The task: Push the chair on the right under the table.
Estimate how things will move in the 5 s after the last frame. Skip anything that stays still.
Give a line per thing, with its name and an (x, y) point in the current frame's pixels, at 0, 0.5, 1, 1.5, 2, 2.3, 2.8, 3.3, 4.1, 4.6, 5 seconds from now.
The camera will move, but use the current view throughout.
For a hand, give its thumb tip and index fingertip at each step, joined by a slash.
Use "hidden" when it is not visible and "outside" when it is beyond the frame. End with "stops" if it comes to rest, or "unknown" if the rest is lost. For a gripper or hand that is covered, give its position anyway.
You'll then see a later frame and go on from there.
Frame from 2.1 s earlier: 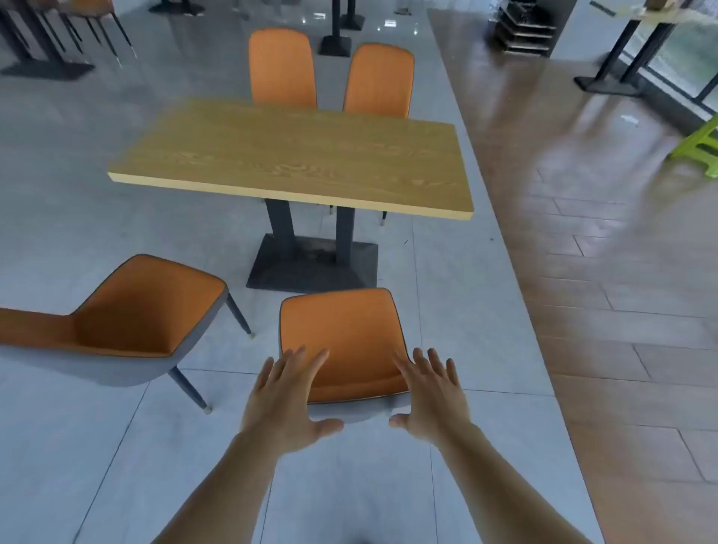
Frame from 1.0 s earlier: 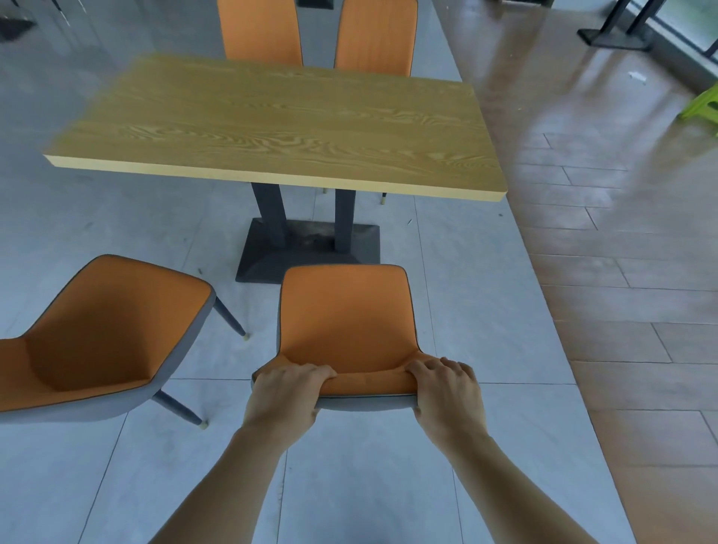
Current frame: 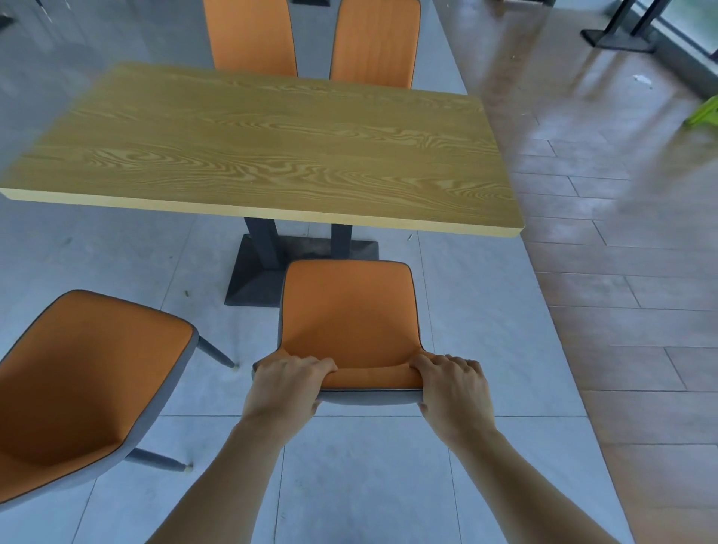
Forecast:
orange chair with grey back: (353, 337) (356, 338) (314, 336) stops
orange chair with grey back: (79, 393) (79, 393) (79, 393) (79, 393) (79, 393) (76, 392) (114, 379) (165, 334) (175, 320) stops
left hand: (312, 404)/(329, 377) (321, 400)/(329, 366) (254, 433)/(242, 352) outside outside outside outside outside outside outside outside
right hand: (437, 412)/(423, 389) (423, 411)/(422, 391) (306, 435)/(347, 361) outside outside outside outside (41, 394)/(37, 377) (84, 359)/(71, 343) (86, 361)/(75, 344) (48, 373)/(72, 336)

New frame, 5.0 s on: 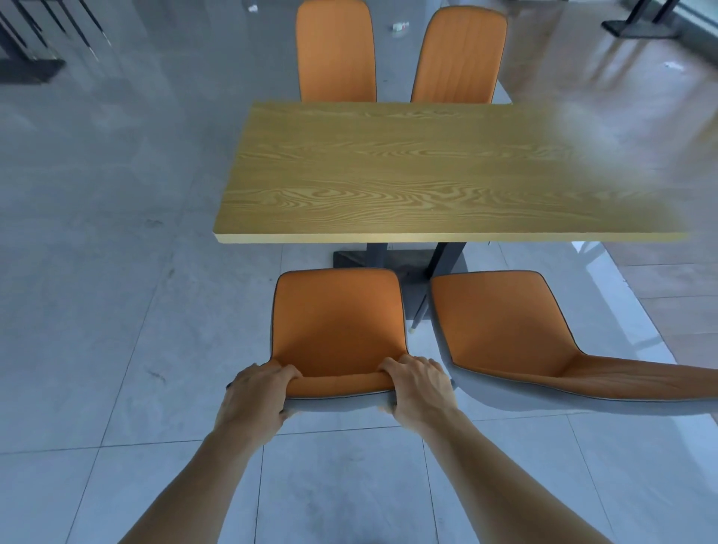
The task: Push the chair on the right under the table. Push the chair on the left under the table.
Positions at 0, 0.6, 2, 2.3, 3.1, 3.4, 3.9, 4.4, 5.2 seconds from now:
orange chair with grey back: (339, 342) (353, 295) stops
orange chair with grey back: (337, 52) (337, 52) (337, 52) (337, 52) (337, 52) (337, 52) (338, 56) (343, 70) (343, 98)
left hand: (298, 412)/(303, 377) (113, 278)/(139, 251) outside outside outside outside (342, 6)/(338, 12) (354, 15)/(344, 15) (358, 31)/(348, 30)
right hand: (379, 403)/(380, 369) (163, 289)/(233, 259) outside outside outside/(351, 18) outside/(327, 18) (320, 4)/(319, 17) (316, 21)/(321, 24) (314, 38)/(318, 37)

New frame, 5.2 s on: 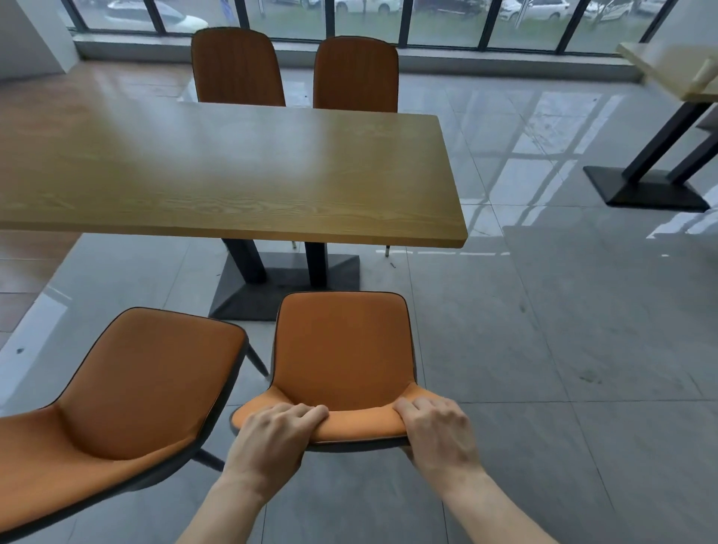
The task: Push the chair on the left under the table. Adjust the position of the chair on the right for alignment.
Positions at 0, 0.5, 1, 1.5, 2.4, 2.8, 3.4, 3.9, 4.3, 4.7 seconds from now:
orange chair with grey back: (343, 372) (349, 340) (351, 331) stops
orange chair with grey back: (123, 404) (123, 404) (123, 404) (123, 404) (123, 404) (123, 404) (119, 410) (146, 368) (154, 339) (155, 325)
left hand: (287, 455)/(321, 428) (305, 384)/(328, 368) (314, 367)/(334, 356) (319, 365)/(337, 346) (51, 404)/(57, 334) outside outside outside outside outside
right hand: (418, 461)/(405, 431) (418, 397)/(403, 373) (421, 381)/(407, 358) (408, 372)/(404, 346) (140, 418)/(229, 352) outside outside (64, 427)/(53, 388) (93, 368)/(80, 343) (99, 353)/(85, 327)

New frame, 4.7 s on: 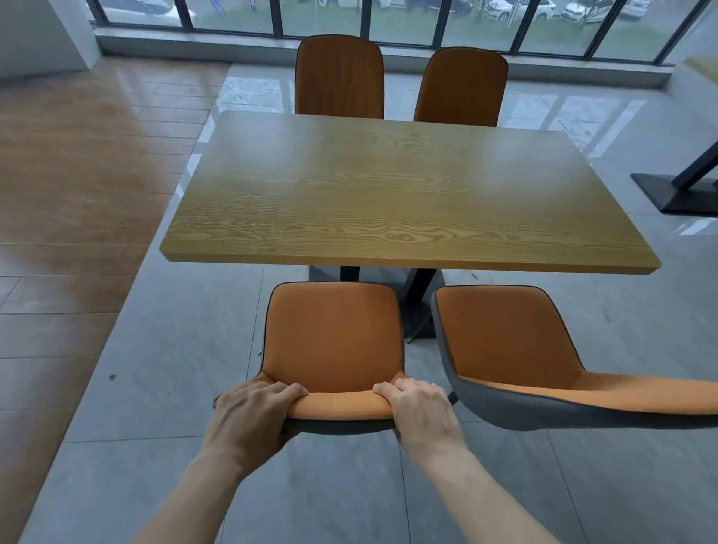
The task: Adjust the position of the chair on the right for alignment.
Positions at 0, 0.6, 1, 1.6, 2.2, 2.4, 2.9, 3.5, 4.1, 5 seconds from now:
left hand: (291, 430)/(301, 404) (288, 430)/(296, 403) (301, 443)/(309, 405) (310, 435)/(315, 399) (296, 422)/(308, 390) (288, 439)/(301, 406) (331, 444)/(318, 373) (628, 436)/(592, 359) (602, 404)/(631, 380) (673, 424)/(644, 381)
right hand: (403, 413)/(375, 382) (393, 405)/(369, 376) (402, 417)/(378, 383) (391, 422)/(387, 399) (395, 404)/(383, 385) (387, 418)/(378, 391) (415, 434)/(431, 364) (666, 445)/(664, 369) (697, 427)/(675, 387) (715, 434)/(697, 378)

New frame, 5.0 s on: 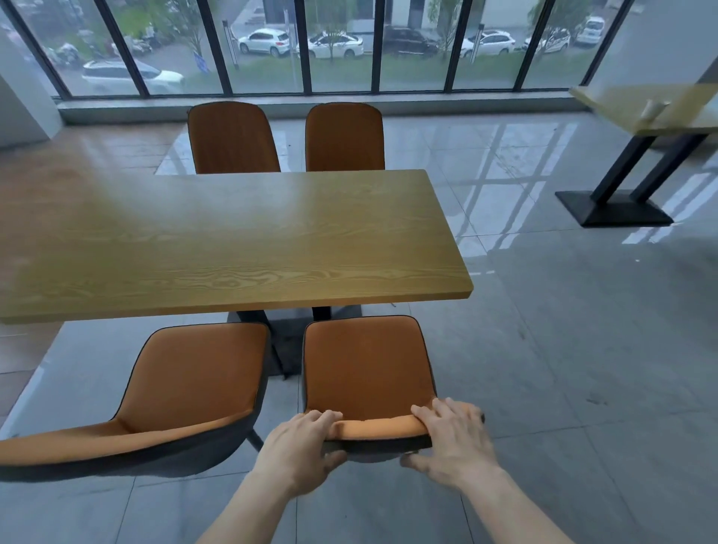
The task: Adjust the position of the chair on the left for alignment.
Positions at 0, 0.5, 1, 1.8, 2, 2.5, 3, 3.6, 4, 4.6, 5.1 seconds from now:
orange chair with grey back: (368, 387) (326, 273) stops
left hand: (348, 446)/(345, 407) (215, 483)/(210, 421) outside outside outside outside (61, 78)/(74, 67) (187, 63)/(204, 57) (223, 83)/(234, 71) (233, 98)/(228, 104) (248, 114)/(235, 115)
right hand: (400, 453)/(415, 399) (271, 473)/(306, 407) outside outside outside outside (90, 95)/(116, 97) (189, 71)/(204, 88) (206, 75)/(218, 108) (216, 86)/(213, 114) (215, 120)/(216, 123)

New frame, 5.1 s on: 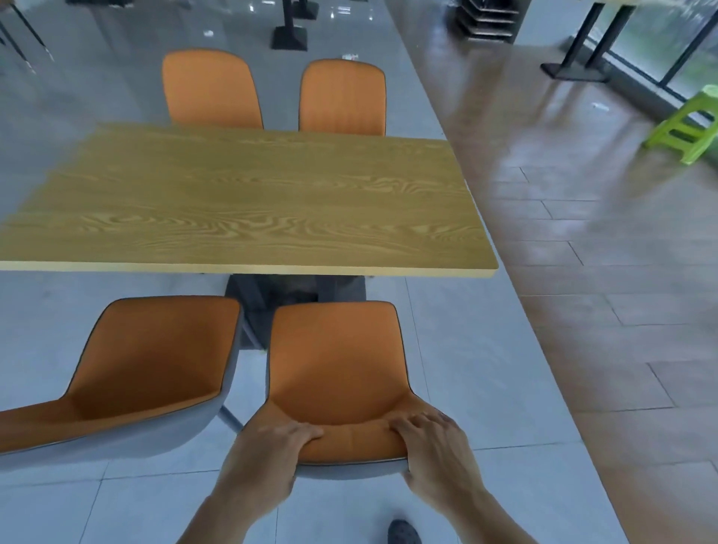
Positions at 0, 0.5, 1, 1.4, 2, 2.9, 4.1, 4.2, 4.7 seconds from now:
orange chair with grey back: (340, 393) (339, 384) (345, 382) (344, 378) (344, 377) (345, 369) stops
orange chair with grey back: (140, 376) (140, 376) (140, 376) (140, 376) (140, 376) (140, 376) (72, 391) (75, 393) hidden
left hand: (295, 460)/(328, 417) (280, 493)/(316, 442) (292, 484)/(325, 438) (284, 478)/(322, 432) (288, 473)/(320, 430) (118, 439)/(111, 364) outside outside unknown
right hand: (409, 482)/(397, 447) (407, 472)/(397, 449) (427, 474)/(413, 448) (418, 469)/(407, 442) (421, 464)/(408, 438) (212, 453)/(259, 378) (52, 462)/(53, 436) (55, 464)/(55, 440) unknown

